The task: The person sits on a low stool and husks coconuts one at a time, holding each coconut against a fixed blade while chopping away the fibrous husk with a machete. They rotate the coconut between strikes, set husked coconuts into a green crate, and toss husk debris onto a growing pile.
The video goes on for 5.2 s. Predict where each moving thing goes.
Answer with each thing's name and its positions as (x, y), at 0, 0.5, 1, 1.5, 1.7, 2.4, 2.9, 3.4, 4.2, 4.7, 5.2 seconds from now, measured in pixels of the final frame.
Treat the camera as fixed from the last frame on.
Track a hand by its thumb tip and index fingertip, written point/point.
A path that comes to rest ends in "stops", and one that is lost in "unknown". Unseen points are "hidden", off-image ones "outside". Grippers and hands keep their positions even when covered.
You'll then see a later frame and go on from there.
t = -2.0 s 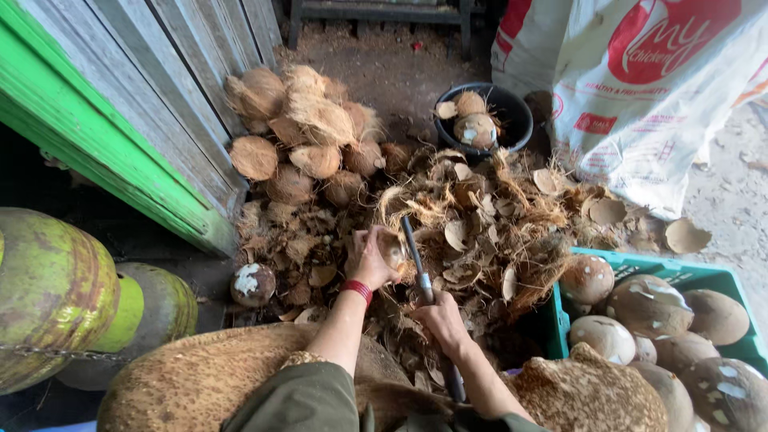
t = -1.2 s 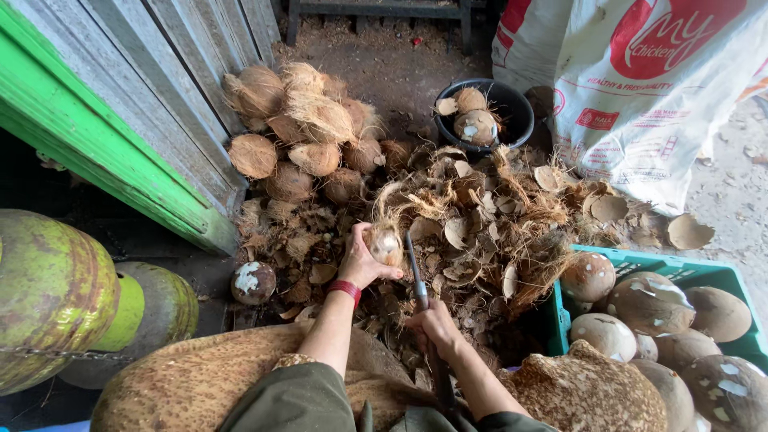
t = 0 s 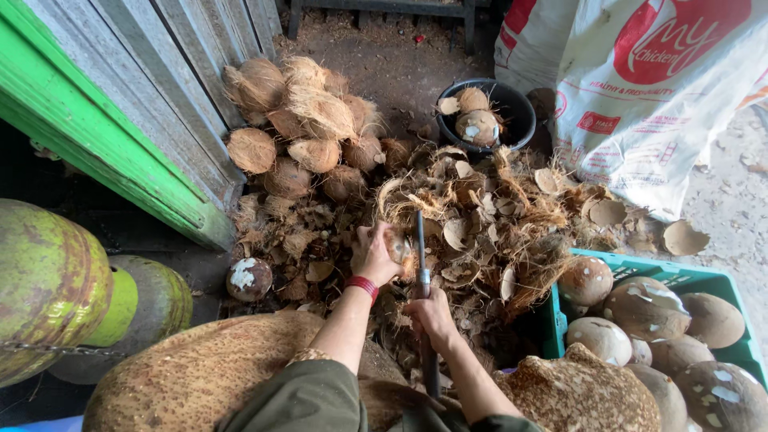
coconut being shelled: (394, 246) (385, 250) (384, 250) (381, 250) (374, 252) (375, 251) (379, 249) (378, 250) (374, 252) (386, 254) (387, 251)
machete: (424, 278) (422, 290) (432, 271) (430, 271) (409, 290) (414, 284) (415, 289) (430, 269) (414, 281) (431, 262) (425, 264)
left hand: (400, 273)/(386, 228) (395, 277)/(377, 227) (394, 277)/(376, 228) (389, 277)/(369, 232) (387, 276)/(364, 233) (388, 276)/(364, 233) (390, 276)/(368, 231) (388, 276)/(370, 230) (389, 278)/(367, 230) (395, 282)/(375, 231) (395, 281)/(375, 232)
right hand: (414, 308)/(420, 307) (413, 317)/(417, 315) (410, 291)/(417, 293) (407, 295)/(412, 298) (403, 317)/(404, 316) (401, 312)/(407, 309) (406, 318)/(412, 314) (407, 289)/(415, 290) (399, 315)/(404, 311) (413, 292)/(421, 295) (410, 294)/(414, 288)

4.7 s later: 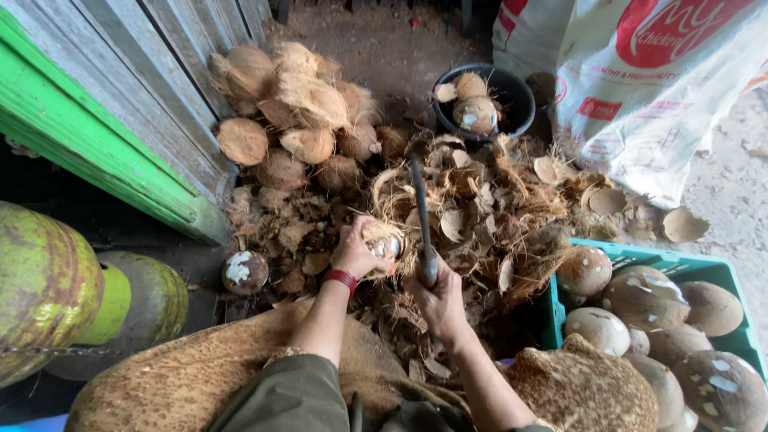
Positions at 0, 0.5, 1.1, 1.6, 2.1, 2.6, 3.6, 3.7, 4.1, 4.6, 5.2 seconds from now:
coconut being shelled: (383, 244) (384, 241) (385, 241) (382, 241) (377, 238) (383, 237) (377, 236) (373, 237) (367, 244) (372, 246) (376, 250)
machete: (428, 252) (423, 254) (432, 250) (422, 244) (412, 246) (427, 248) (413, 268) (408, 275) (435, 244) (405, 277) (408, 279)
left hand: (392, 272)/(371, 221) (393, 270)/(372, 222) (392, 268)/(375, 220) (388, 269)/(369, 220) (379, 264)/(369, 218) (385, 260)/(379, 216) (389, 257)/(370, 217) (387, 260)/(371, 213) (369, 264)/(364, 215) (382, 273)/(371, 226) (385, 271)/(368, 222)
right hand: (410, 282)/(419, 285) (407, 285)/(412, 278) (415, 278)/(421, 279) (405, 275)/(412, 277) (403, 276)/(411, 279) (407, 280)/(416, 281) (401, 299)/(409, 292) (403, 303)/(406, 298) (406, 282)/(416, 285) (393, 307)/(398, 304) (404, 303)/(409, 301)

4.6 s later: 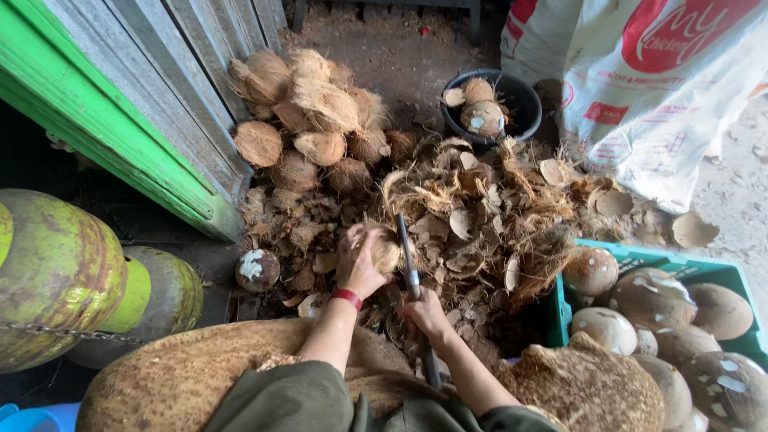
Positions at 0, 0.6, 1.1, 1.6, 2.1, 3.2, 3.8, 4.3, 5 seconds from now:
machete: (413, 280) (416, 281) (425, 271) (410, 279) (415, 284) (418, 269) (406, 272) (421, 292) (423, 279)
left hand: (390, 275)/(380, 229) (393, 273)/(377, 225) (393, 274)/(375, 228) (388, 267)/(374, 222) (385, 276)/(369, 227) (379, 274)/(369, 228) (391, 263)/(377, 227) (395, 257)/(371, 221) (387, 272)/(377, 227)
right hand: (400, 309)/(405, 305) (411, 305)/(416, 302) (413, 302)/(422, 300) (401, 304)/(407, 302) (411, 313)/(415, 311) (406, 300)/(413, 297) (400, 308)/(409, 303) (410, 316)/(420, 314) (415, 307)/(418, 305)

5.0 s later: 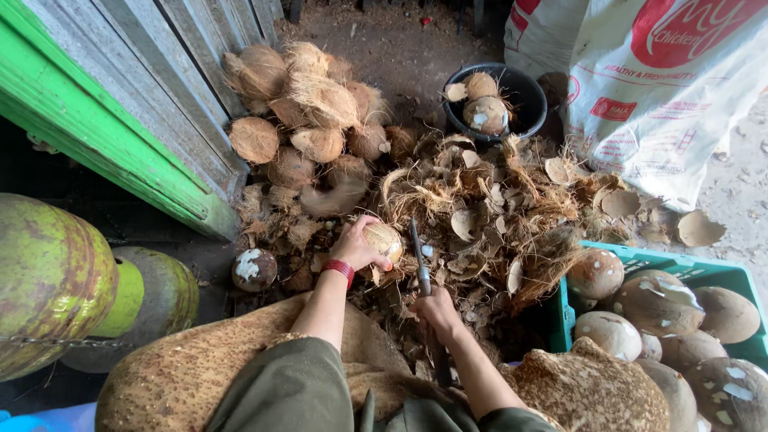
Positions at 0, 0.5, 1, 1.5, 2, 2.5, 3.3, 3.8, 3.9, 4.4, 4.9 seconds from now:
coconut being shelled: (380, 244) (387, 239) (385, 241) (382, 242) (381, 241) (390, 242) (389, 241) (388, 240) (389, 239) (395, 243) (398, 246)
machete: (424, 277) (423, 276) (422, 278) (413, 277) (433, 248) (436, 257) (438, 260) (438, 266) (428, 274) (427, 268) (432, 278)
left hand: (387, 270)/(376, 224) (394, 266)/(381, 217) (389, 269)/(375, 218) (389, 269)/(372, 222) (391, 267)/(370, 223) (397, 267)/(381, 219) (404, 265)/(384, 217) (406, 239)/(363, 226) (409, 245)/(369, 232) (397, 274)/(388, 216) (409, 275)/(392, 214)
right hand: (415, 305)/(418, 304) (413, 301)/(416, 302) (415, 304)/(416, 298) (414, 296)/(416, 296) (407, 286)/(415, 291) (414, 291)/(423, 291) (419, 292)/(428, 292) (421, 297)/(429, 294) (420, 303)/(426, 298) (414, 299)/(423, 295) (411, 303)/(420, 298)

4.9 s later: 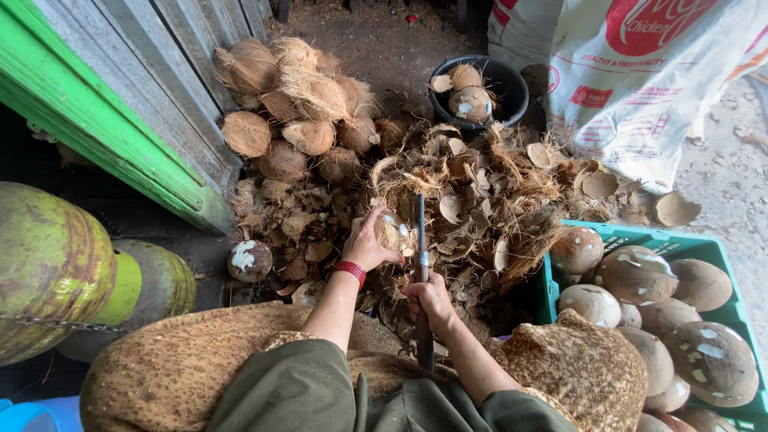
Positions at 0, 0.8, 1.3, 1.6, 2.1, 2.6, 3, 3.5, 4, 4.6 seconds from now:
coconut being shelled: (390, 235) (374, 239) (393, 236) (387, 231) (381, 233) (384, 227) (394, 228) (392, 224) (386, 228) (387, 228)
machete: (424, 264) (423, 270) (422, 247) (425, 252) (415, 263) (422, 253) (428, 243) (424, 249) (422, 263) (419, 266)
left hand: (401, 262)/(383, 204) (389, 258)/(357, 218) (397, 255)/(389, 209) (396, 253)/(383, 208) (389, 258)/(376, 209) (392, 254)/(375, 206) (399, 256)/(391, 204) (402, 251)/(395, 199) (389, 258)/(383, 209) (398, 255)/(374, 205)
right hand: (404, 289)/(413, 284) (410, 296)/(415, 293) (415, 270)/(419, 272) (411, 283)/(418, 282) (405, 295)/(410, 291) (405, 288)/(414, 283) (411, 282)/(419, 279) (413, 281)/(420, 276) (407, 292)/(415, 290) (411, 292)/(417, 287)

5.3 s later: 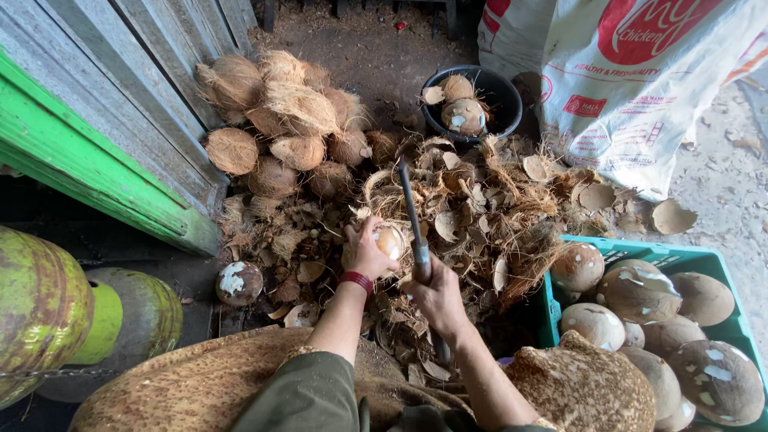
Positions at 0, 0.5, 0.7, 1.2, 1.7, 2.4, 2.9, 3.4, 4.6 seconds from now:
coconut being shelled: (386, 242) (390, 245) (393, 245) (391, 246) (389, 246) (391, 248) (377, 244) (369, 250) (364, 252)
machete: (422, 254) (423, 254) (420, 269) (421, 272) (427, 261) (419, 281) (429, 250) (411, 275) (415, 279)
left hand: (394, 269)/(378, 223) (391, 274)/(385, 224) (396, 272)/(390, 224) (390, 275)/(387, 224) (388, 275)/(387, 223) (385, 278)/(393, 229) (389, 270)/(365, 225) (385, 277)/(358, 230) (370, 277)/(359, 228)
right hand: (410, 290)/(418, 287) (411, 294)/(420, 290) (416, 296)/(423, 291) (410, 293)/(421, 291) (404, 290)/(417, 293) (409, 308)/(414, 303) (407, 288)/(413, 291) (395, 307)/(404, 305) (400, 312)/(407, 307)

